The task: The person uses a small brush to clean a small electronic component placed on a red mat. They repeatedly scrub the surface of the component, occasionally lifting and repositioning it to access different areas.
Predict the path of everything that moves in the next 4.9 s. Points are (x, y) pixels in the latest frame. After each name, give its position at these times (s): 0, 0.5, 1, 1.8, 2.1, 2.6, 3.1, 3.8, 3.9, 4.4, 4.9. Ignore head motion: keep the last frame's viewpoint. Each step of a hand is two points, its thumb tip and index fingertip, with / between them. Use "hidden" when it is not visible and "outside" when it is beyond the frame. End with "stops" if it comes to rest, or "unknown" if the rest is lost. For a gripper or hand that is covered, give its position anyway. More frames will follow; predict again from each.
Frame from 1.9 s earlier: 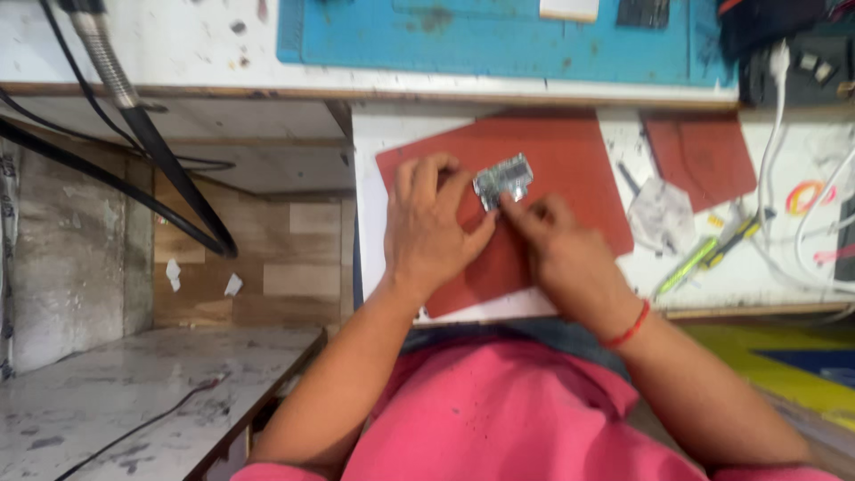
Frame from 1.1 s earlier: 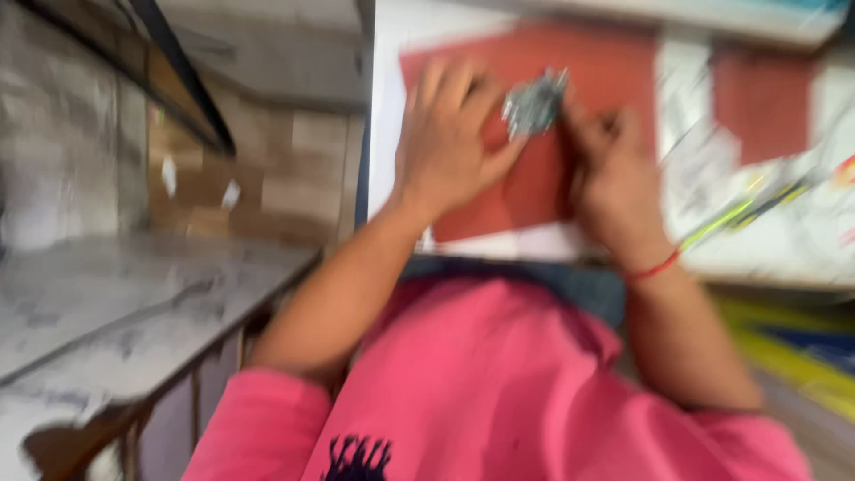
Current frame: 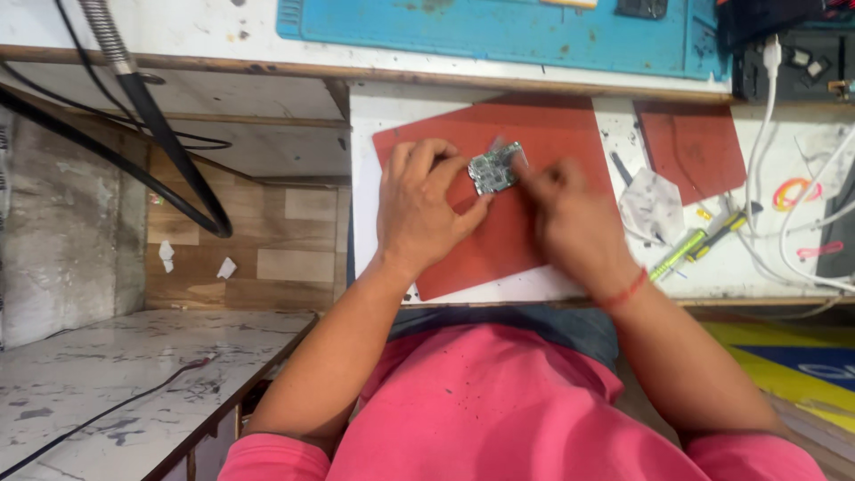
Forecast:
small green circuit board: (497, 168) (495, 175) (494, 178) (500, 167) (502, 151) (506, 166) (506, 167) (507, 165) (501, 165) (502, 171) (510, 168)
small cleaning brush: (505, 152) (485, 164) (492, 189) (504, 167) (522, 125) (528, 150) (518, 156) (494, 183) (500, 153) (509, 175) (497, 188)
left hand: (482, 202)/(464, 168) (480, 207)/(465, 165) (484, 209)/(468, 168) (488, 199)/(463, 160) (492, 188)/(468, 151) (493, 202)/(480, 160) (489, 198)/(477, 160) stops
right hand: (536, 203)/(507, 160) (527, 220)/(495, 182) (535, 224)/(507, 182) (538, 208)/(515, 165) (543, 197)/(522, 151) (553, 222)/(530, 173) (546, 217)/(519, 172) (544, 221)/(511, 179) (540, 216)/(509, 174) (540, 215)/(506, 173) (553, 220)/(521, 183)

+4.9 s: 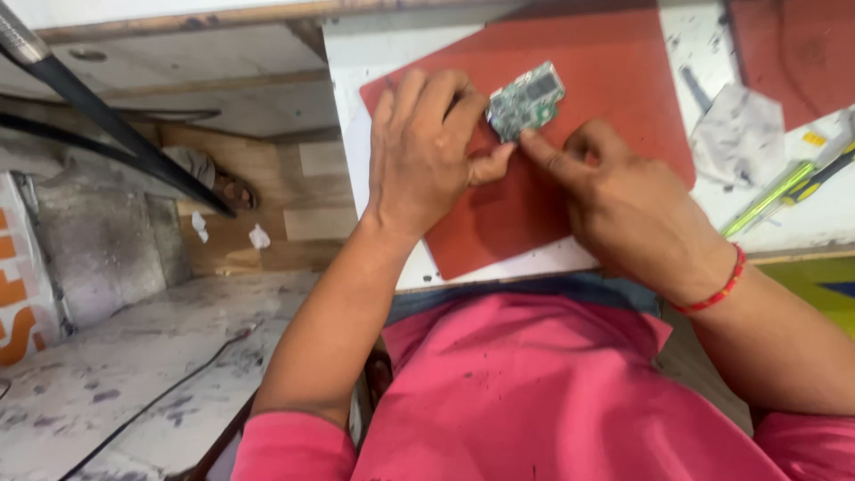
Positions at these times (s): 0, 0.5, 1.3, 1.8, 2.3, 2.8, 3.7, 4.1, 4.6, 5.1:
small green circuit board: (525, 102) (517, 99) (509, 114) (509, 130) (516, 126) (500, 123) (501, 128) (498, 134) (495, 134) (488, 132)
small cleaning brush: (510, 128) (519, 104) (524, 107) (493, 141) (499, 129) (490, 138) (491, 133) (498, 127) (482, 143) (477, 138)
left hand: (505, 144)/(474, 98) (496, 145)/(469, 101) (497, 150)/(473, 103) (487, 166)/(458, 125) (496, 171)/(466, 129) (488, 167)/(452, 117) (485, 177)/(459, 129) (485, 178)/(458, 124) (478, 181)/(451, 137) (475, 181)/(445, 138)
right hand: (585, 162)/(540, 119) (583, 148)/(544, 98) (571, 141)/(533, 96) (565, 186)/(525, 134) (567, 176)/(527, 121) (556, 189)/(523, 141) (562, 170)/(516, 120) (548, 176)/(504, 128) (548, 179)/(504, 134) (549, 182)/(501, 135)

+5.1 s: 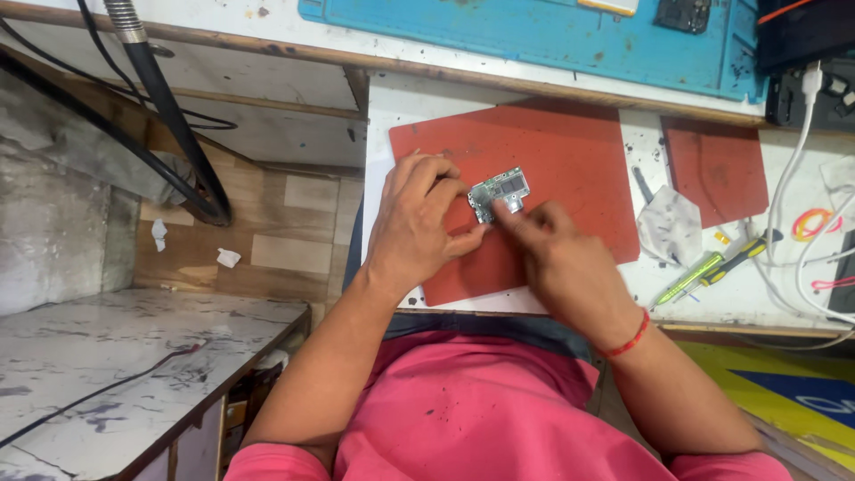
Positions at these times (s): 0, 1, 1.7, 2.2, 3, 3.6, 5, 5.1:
small cleaning brush: (486, 198) (514, 173) (501, 193) (500, 183) (513, 162) (498, 195) (516, 186) (513, 190)
right hand: (539, 243)/(507, 199) (553, 235)/(525, 187) (546, 246)/(512, 203) (539, 235)/(511, 195) (546, 222)/(527, 177) (542, 248)/(511, 200) (557, 244)/(532, 192) (556, 253)/(527, 196)

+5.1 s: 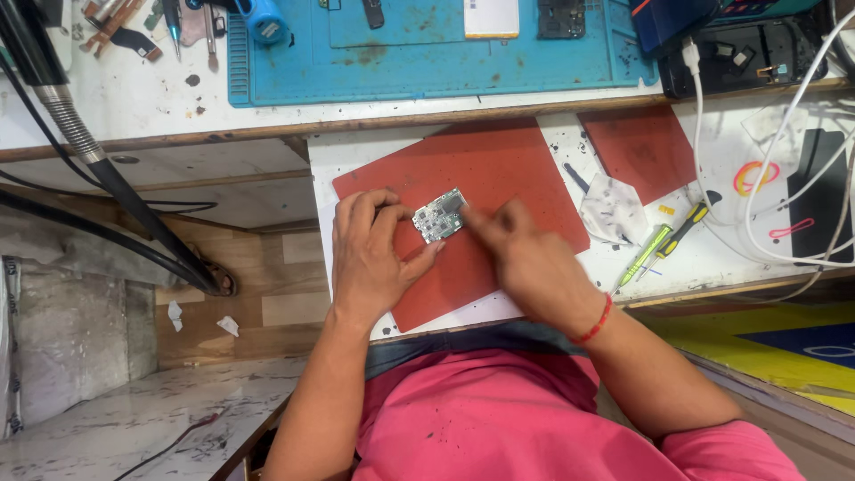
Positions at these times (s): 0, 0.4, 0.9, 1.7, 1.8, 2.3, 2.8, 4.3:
small cleaning brush: (454, 204) (453, 193) (454, 194) (445, 201) (431, 224) (433, 216) (431, 193) (447, 204)
right hand: (506, 253)/(469, 207) (497, 237)/(467, 199) (494, 245)/(470, 204) (495, 248)/(462, 209) (487, 262)/(447, 228) (486, 251)/(448, 220) (476, 233)/(445, 201) (495, 248)/(459, 212)

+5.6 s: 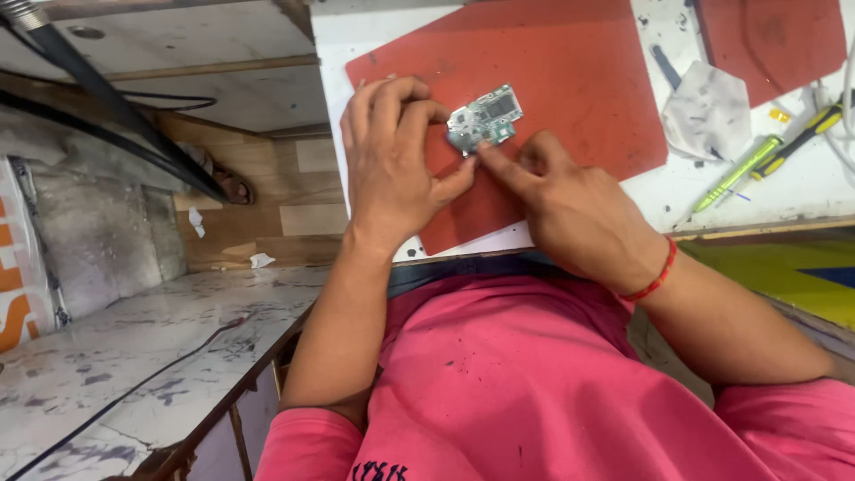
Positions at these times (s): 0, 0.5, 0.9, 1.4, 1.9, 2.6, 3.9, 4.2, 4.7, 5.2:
small green circuit board: (484, 119) (481, 126) (476, 130) (475, 129) (477, 133) (479, 140) (481, 136) (475, 139) (468, 144) (478, 148)
small cleaning brush: (469, 139) (474, 115) (466, 150) (460, 148) (471, 147) (478, 139) (473, 155) (494, 118) (475, 113) (472, 144)
right hand: (541, 180)/(490, 132) (531, 172)/(487, 125) (538, 177)/(494, 132) (539, 170)/(496, 131) (532, 163)/(487, 126) (541, 182)/(499, 135) (539, 182)/(497, 135) (542, 185)/(503, 137) (525, 184)/(488, 142) (517, 189)/(477, 148)

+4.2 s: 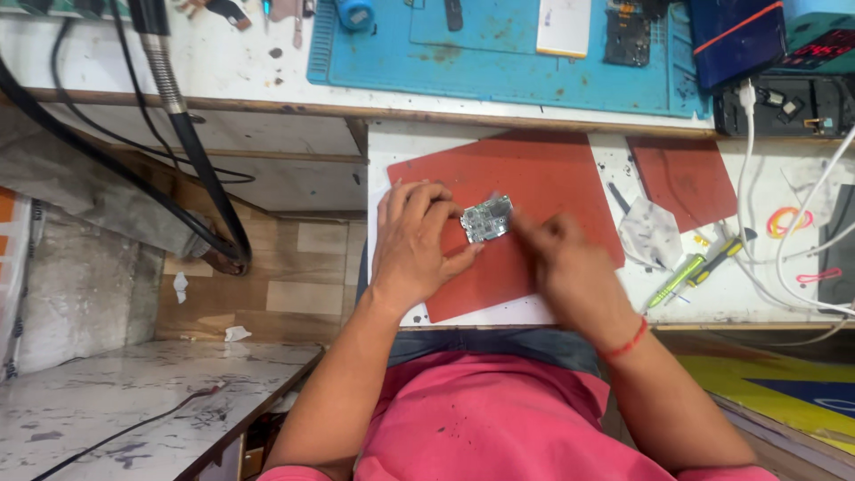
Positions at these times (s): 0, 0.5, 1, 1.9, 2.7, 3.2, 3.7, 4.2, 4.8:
small cleaning brush: (501, 206) (486, 200) (482, 223) (475, 230) (496, 194) (501, 214) (496, 228) (482, 220) (482, 223)
right hand: (537, 262)/(507, 221) (523, 260)/(495, 223) (516, 263)/(485, 226) (525, 257)/(496, 219) (529, 246)/(509, 209) (531, 258)/(510, 218) (525, 257)/(505, 214) (533, 266)/(502, 228) (516, 248)/(498, 219)

